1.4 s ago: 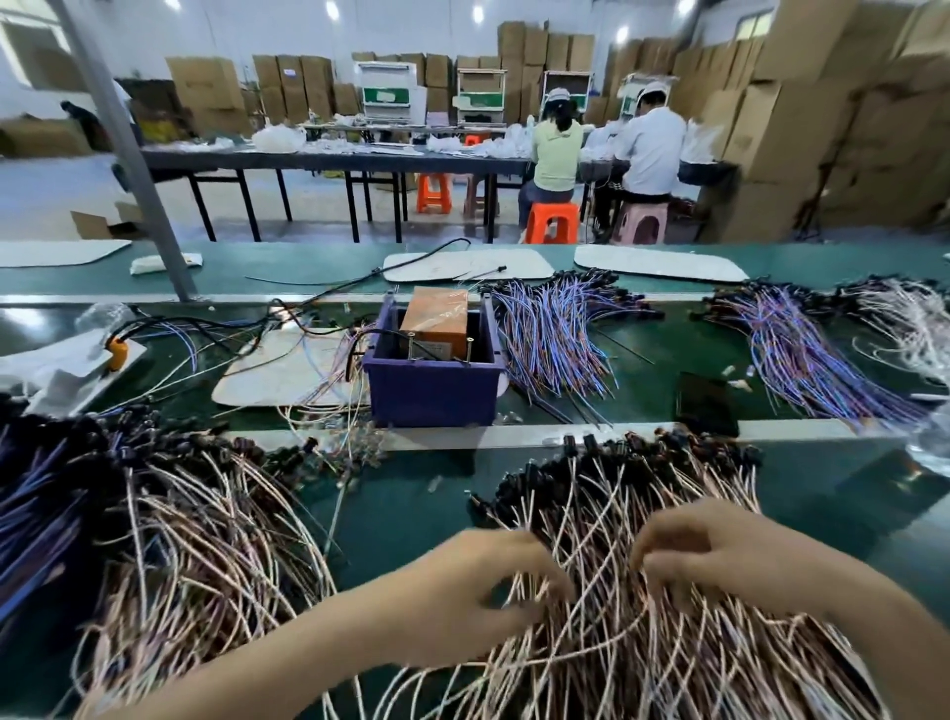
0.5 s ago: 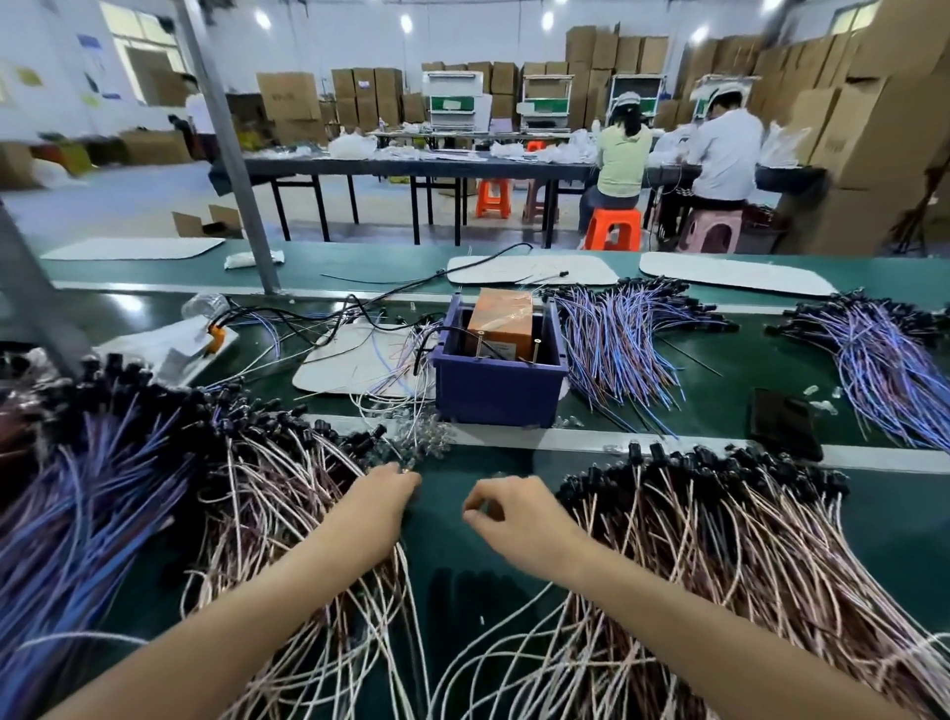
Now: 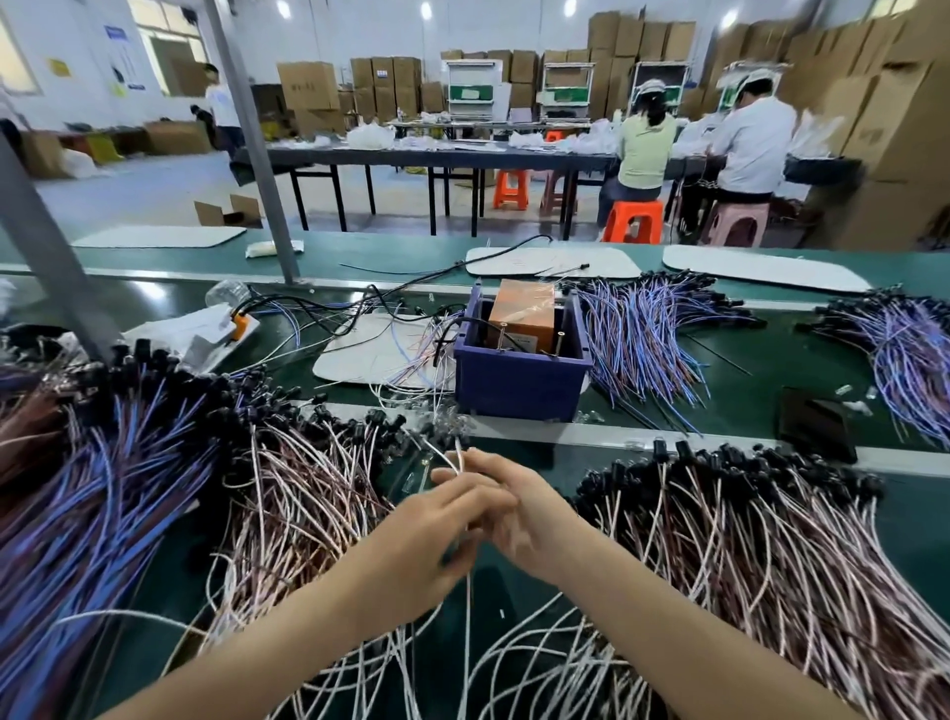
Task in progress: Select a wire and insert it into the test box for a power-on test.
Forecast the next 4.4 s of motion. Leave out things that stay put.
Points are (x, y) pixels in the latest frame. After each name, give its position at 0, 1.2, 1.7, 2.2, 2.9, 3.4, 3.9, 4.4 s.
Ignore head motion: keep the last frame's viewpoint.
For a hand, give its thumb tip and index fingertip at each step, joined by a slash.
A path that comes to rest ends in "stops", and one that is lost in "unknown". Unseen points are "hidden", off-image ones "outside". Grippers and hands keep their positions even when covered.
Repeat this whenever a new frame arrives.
white and brown wire with black bulb socket: (468, 582) (559, 404) (495, 389) (488, 387) (507, 488) (499, 485) (498, 494) (498, 496)
left hand: (483, 533)/(520, 502) (494, 393)/(515, 388) (337, 354)/(359, 350) (277, 349)/(281, 337) (494, 344)/(497, 357) (491, 364)/(490, 372) (486, 379)/(488, 387) (482, 381)/(487, 388)
right hand: (459, 455)/(439, 466) (625, 404)/(624, 411) (673, 416)/(653, 398) (704, 376)/(670, 384) (571, 373)/(555, 390) (549, 383)/(534, 393) (547, 383)/(529, 402) (545, 384)/(527, 402)

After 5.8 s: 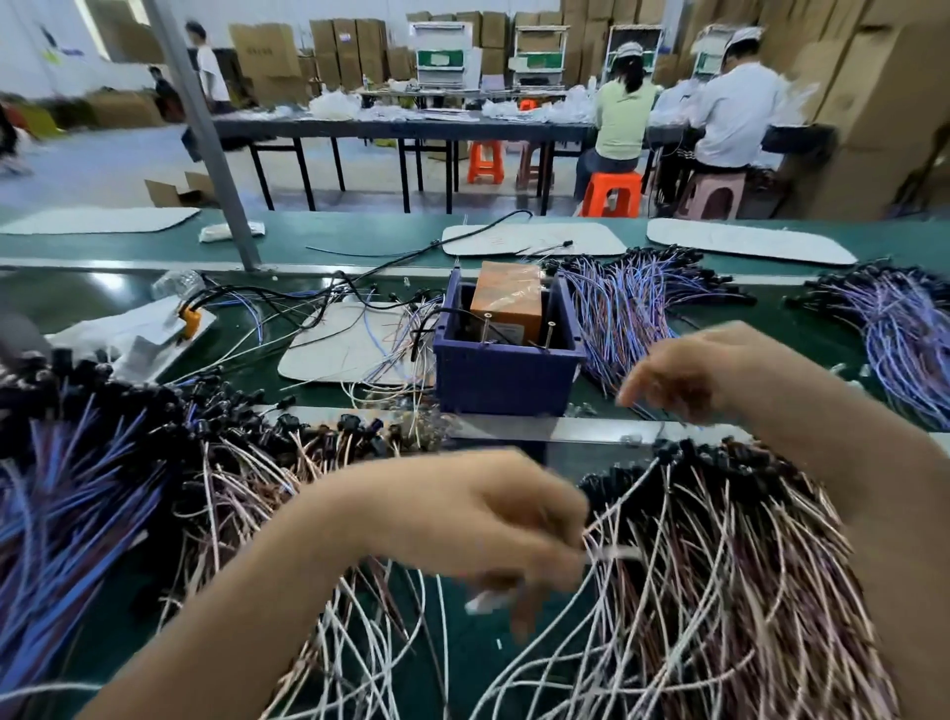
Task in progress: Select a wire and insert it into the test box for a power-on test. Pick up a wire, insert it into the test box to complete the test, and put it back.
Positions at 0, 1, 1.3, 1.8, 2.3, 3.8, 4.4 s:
white and brown wire with black bulb socket: (612, 508) (671, 542) hidden hidden hidden hidden hidden
white and brown wire with black bulb socket: (441, 601) (441, 601) (435, 560) (463, 553) (529, 435) (522, 463) (519, 433)
left hand: (576, 565)/(554, 584) (696, 709)/(728, 686) (435, 462)/(431, 432) (496, 441)/(506, 423) (431, 478)/(466, 463) (431, 350)/(444, 344) (476, 338)/(493, 360)
right hand: (625, 375)/(616, 408) (682, 456)/(665, 440) (616, 459)/(607, 426) (516, 446)/(496, 394) (623, 420)/(618, 404) (585, 356)/(559, 362) (546, 372)/(524, 387)

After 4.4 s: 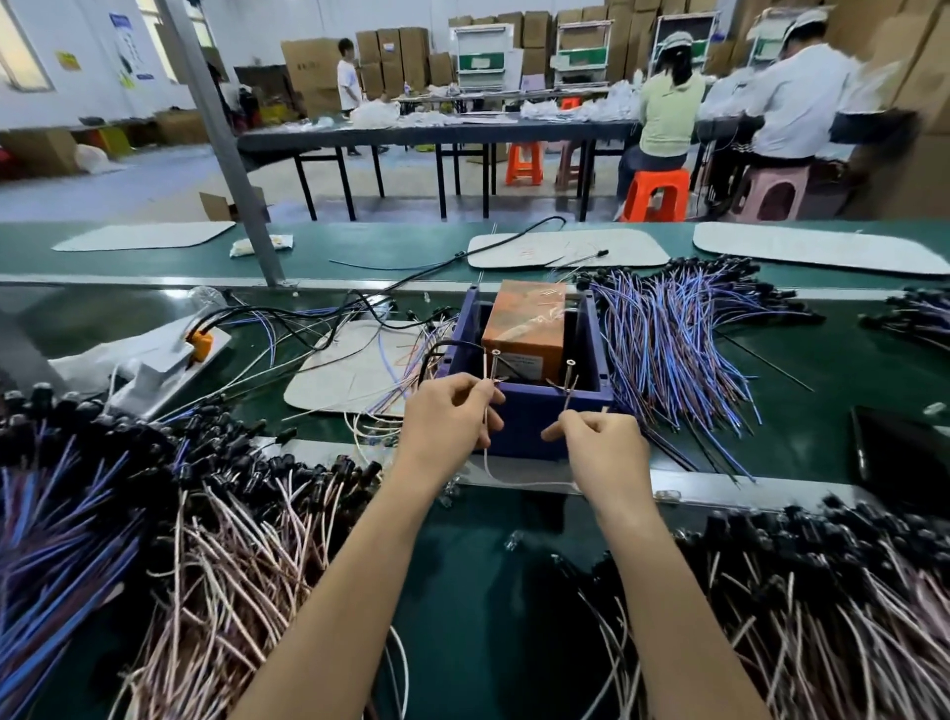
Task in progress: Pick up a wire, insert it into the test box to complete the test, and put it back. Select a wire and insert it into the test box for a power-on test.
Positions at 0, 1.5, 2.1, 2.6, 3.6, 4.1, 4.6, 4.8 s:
white and brown wire with black bulb socket: (534, 484) (533, 486) (537, 484) (552, 487) outside outside hidden hidden
white and brown wire with black bulb socket: hidden hidden hidden hidden (372, 631) (372, 631) (384, 619) (388, 616)
left hand: (484, 378)/(502, 403) (493, 415)/(508, 436) (493, 411)/(506, 432) (503, 402)/(517, 427) outside outside (457, 628)/(462, 563) (398, 640)/(403, 610)
right hand: (565, 417)/(539, 434) (559, 421)/(539, 447) (559, 423)/(539, 452) (574, 415)/(555, 445) outside (665, 668)/(699, 659) (693, 634)/(698, 610) (645, 627)/(656, 621)

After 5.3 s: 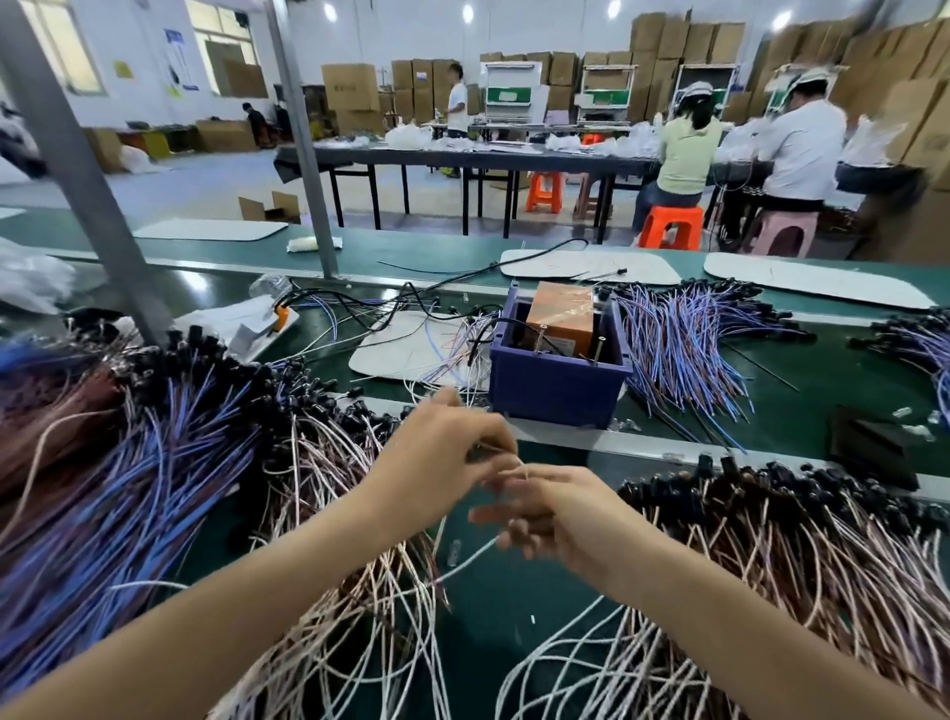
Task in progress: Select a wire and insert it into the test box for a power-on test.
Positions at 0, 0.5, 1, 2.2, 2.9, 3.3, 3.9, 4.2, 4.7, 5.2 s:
white and brown wire with black bulb socket: (475, 554) (533, 469) (578, 482) (567, 390) (566, 405) (567, 407) (571, 405) (571, 404) (571, 409) (576, 413)
left hand: (523, 461)/(519, 451) (509, 523)/(504, 542) (523, 460)/(545, 451) (487, 327)/(501, 325) (505, 356)/(508, 360) (505, 364)/(509, 369) (505, 350)/(509, 353) (514, 348)/(516, 351) (519, 359)/(515, 361) (529, 371)/(517, 374)
right hand: (500, 484)/(480, 489) (554, 408)/(552, 406) (572, 379)/(556, 370) (616, 368)/(612, 363) (622, 379)/(615, 372) (612, 383)/(598, 371) (613, 384)/(596, 369) (613, 385)/(598, 369) (609, 386)/(595, 370) (604, 388)/(590, 373)

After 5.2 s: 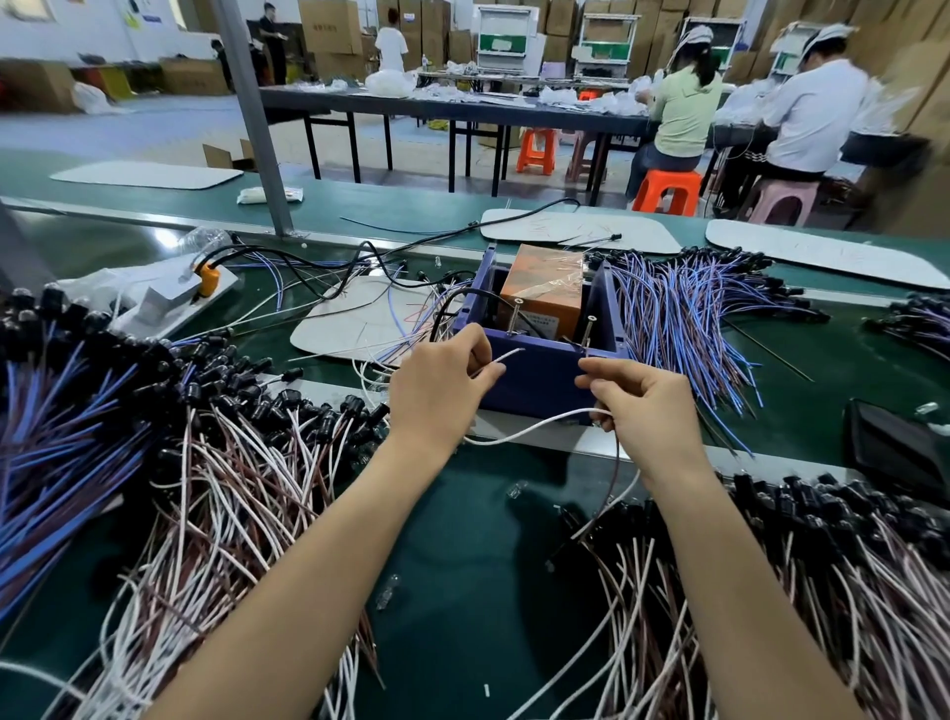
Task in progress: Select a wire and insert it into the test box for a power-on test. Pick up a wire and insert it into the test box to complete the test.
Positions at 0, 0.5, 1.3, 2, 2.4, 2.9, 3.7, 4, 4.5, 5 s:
white and brown wire with black bulb socket: (557, 417) (556, 405) (553, 406) (560, 451) (667, 645) (616, 625) hidden hidden hidden hidden
white and brown wire with black bulb socket: (389, 533) (389, 533) (389, 533) (389, 533) (389, 533) (389, 533) (393, 568) (541, 515) (628, 303) (551, 354)
left hand: (501, 356)/(486, 360) (505, 345)/(503, 378) (506, 341)/(509, 375) (535, 331)/(545, 368) (455, 652)/(504, 684) (575, 625)/(612, 581) (457, 363)/(464, 260) (602, 511)/(691, 481) (610, 288)/(643, 298) (483, 256)/(498, 254)
right hand: (594, 380)/(577, 360) (594, 380)/(577, 361) (593, 382)/(578, 361) (621, 368)/(628, 344) (611, 487)/(603, 467) (612, 558)/(598, 556) (492, 407)/(450, 446) (520, 312)/(490, 286) (610, 324)/(595, 369) (561, 376)/(538, 397)

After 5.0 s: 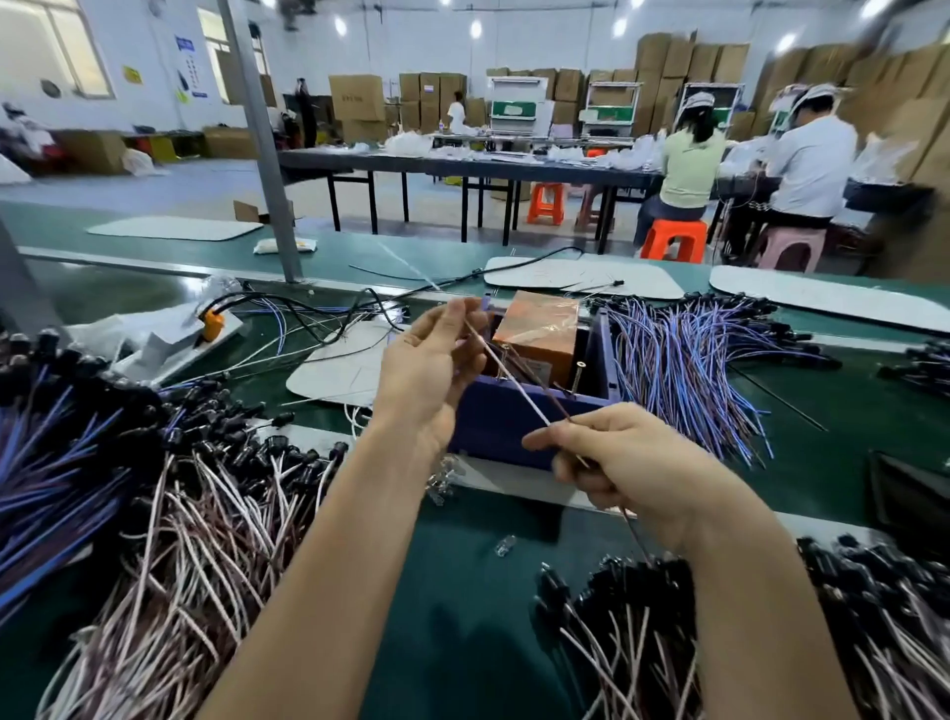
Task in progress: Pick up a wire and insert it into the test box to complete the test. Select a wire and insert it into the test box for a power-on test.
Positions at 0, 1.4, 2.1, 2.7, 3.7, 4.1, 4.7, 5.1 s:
white and brown wire with black bulb socket: (531, 404) (544, 548) (544, 548) (544, 548) (561, 551) (574, 531) outside (640, 670)
left hand: (466, 304)/(480, 303) (467, 401)/(486, 421) (475, 412)/(492, 433) (490, 397)/(495, 434) (502, 387)/(506, 429) (569, 369)/(557, 428) (622, 546)/(623, 552) (660, 644)/(618, 658)
right hand: (546, 427)/(523, 448) (595, 416)/(573, 444) (592, 413)/(570, 442) (591, 412)/(569, 441) (593, 421)/(574, 454) (665, 418)/(617, 423) (692, 409)/(621, 482) (698, 377)/(657, 405)

